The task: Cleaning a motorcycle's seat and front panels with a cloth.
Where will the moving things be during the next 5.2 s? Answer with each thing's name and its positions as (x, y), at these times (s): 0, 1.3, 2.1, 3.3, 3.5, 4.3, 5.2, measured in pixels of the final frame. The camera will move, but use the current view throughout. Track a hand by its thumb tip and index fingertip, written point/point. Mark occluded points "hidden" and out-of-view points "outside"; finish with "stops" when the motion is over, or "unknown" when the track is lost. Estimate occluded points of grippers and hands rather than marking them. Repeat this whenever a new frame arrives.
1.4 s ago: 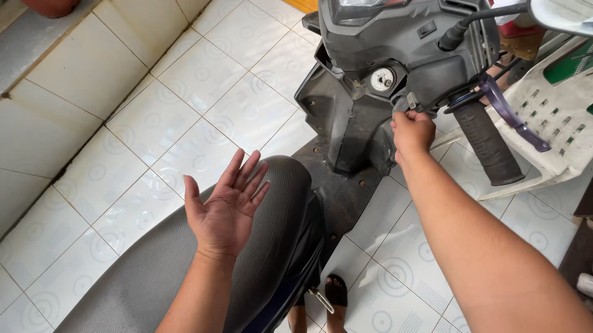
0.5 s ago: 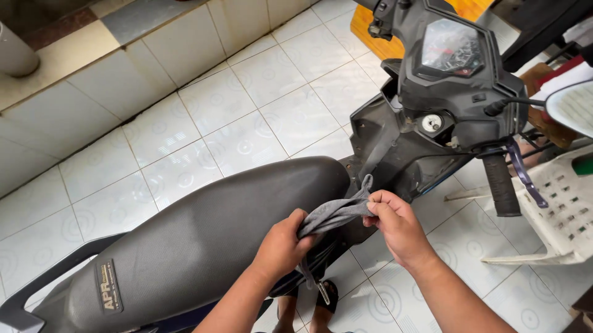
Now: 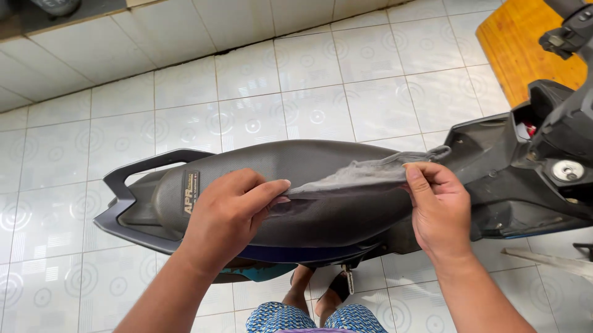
grey cleaning cloth: (357, 178) (229, 182) (229, 165) (264, 179) (215, 186) (227, 201) (184, 197)
left hand: (280, 200)/(284, 186) (250, 193)/(237, 170) (241, 174)/(233, 151) (279, 192)/(280, 168) (226, 200)/(216, 176) (244, 212)/(226, 193) (194, 213)/(180, 197)
right hand: (414, 171)/(410, 165) (341, 178)/(356, 153) (342, 184)/(343, 158) (340, 183)/(337, 157) (341, 183)/(339, 158) (345, 178)/(341, 154) (213, 193)/(218, 169)

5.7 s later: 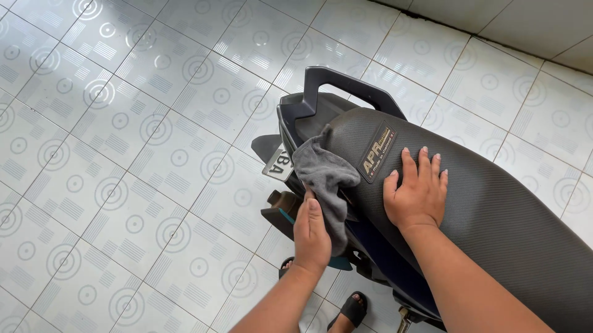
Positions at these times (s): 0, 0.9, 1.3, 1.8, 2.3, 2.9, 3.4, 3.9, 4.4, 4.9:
grey cleaning cloth: (324, 183) (308, 154) (298, 127) (300, 88) (306, 120) (328, 175) (332, 187) (326, 191) (339, 194) (318, 119)
left hand: (314, 201)/(314, 185) (317, 161)/(299, 165) (289, 102)/(282, 117) (283, 129)/(290, 108) (281, 143)/(301, 125) (323, 215)/(342, 196) (342, 225)/(351, 205) (340, 223)/(350, 203) (332, 217)/(344, 211) (315, 152)/(313, 129)

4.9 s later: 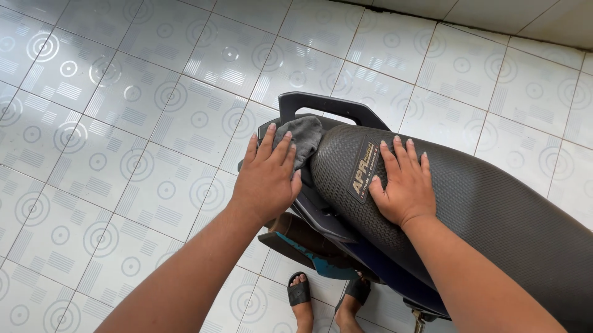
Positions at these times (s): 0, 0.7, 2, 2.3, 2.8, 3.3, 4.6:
grey cleaning cloth: (296, 141) (296, 146) (313, 96) (327, 95) (331, 111) (341, 100) (356, 128)
left hand: (299, 175)/(293, 151) (291, 171)/(292, 149) (325, 113)/(341, 88) (332, 114)/(339, 82) (343, 114)/(361, 108) (382, 117)/(393, 123) (363, 144)/(365, 117)
right hand: (378, 179)/(387, 146) (375, 179)/(384, 145) (376, 181)/(386, 147) (413, 175)/(423, 149) (437, 177)/(456, 155) (439, 175)/(457, 152) (443, 176)/(460, 154)

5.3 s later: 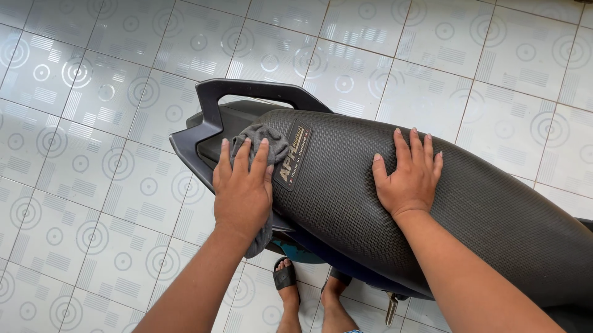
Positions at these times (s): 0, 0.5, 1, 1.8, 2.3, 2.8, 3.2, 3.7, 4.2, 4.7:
grey cleaning cloth: (258, 162) (307, 146) (288, 155) (421, 182) (489, 180) (376, 172) (355, 190) (338, 201) (398, 243) (504, 257)
left hand: (271, 172)/(266, 144) (314, 164)/(313, 138) (306, 126)/(304, 109) (459, 160)/(461, 136) (568, 187)/(559, 184) (402, 149)/(402, 125) (360, 211)/(358, 184) (341, 208)/(338, 181) (400, 258)/(405, 235) (521, 275)/(521, 241)
right hand: (376, 157)/(397, 132) (382, 155)/(407, 132) (456, 199)/(470, 177) (507, 224)/(520, 202) (503, 221)/(525, 212) (500, 224)/(526, 203) (499, 227)/(513, 205) (498, 230)/(510, 209) (505, 228)/(518, 209) (589, 251)/outside

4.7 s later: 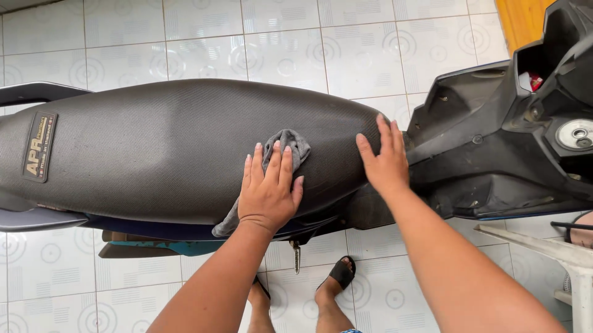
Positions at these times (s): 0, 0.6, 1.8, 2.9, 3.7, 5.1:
grey cleaning cloth: (278, 165) (300, 118) (402, 200) (579, 293) outside outside
left hand: (299, 175)/(286, 145) (318, 114)/(308, 91) (416, 184)/(420, 177) (546, 299)/(588, 304) outside outside/(552, 182)
right hand: (362, 136)/(385, 114) (389, 130)/(405, 120) (421, 297)/(427, 287) (502, 317)/(496, 298) outside outside

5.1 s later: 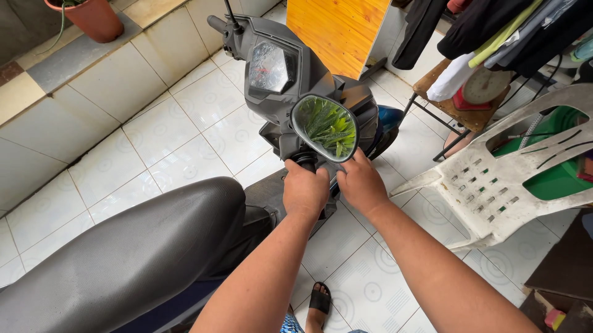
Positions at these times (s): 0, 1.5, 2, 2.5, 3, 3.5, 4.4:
grey cleaning cloth: (341, 171) (362, 177) (360, 193) (375, 146) (361, 122) (366, 118) (326, 109)
left hand: (319, 172)/(296, 170) (319, 174)/(298, 172) (317, 169)/(295, 169) (318, 182)/(288, 172) (334, 158)/(343, 97) (341, 162)/(340, 102) (339, 138)/(339, 106)
right hand: (341, 173)/(337, 156) (359, 165)/(364, 154) (352, 198)/(361, 185) (354, 157)/(375, 136) (348, 155)/(345, 137) (351, 153)/(349, 132) (320, 142)/(316, 132)

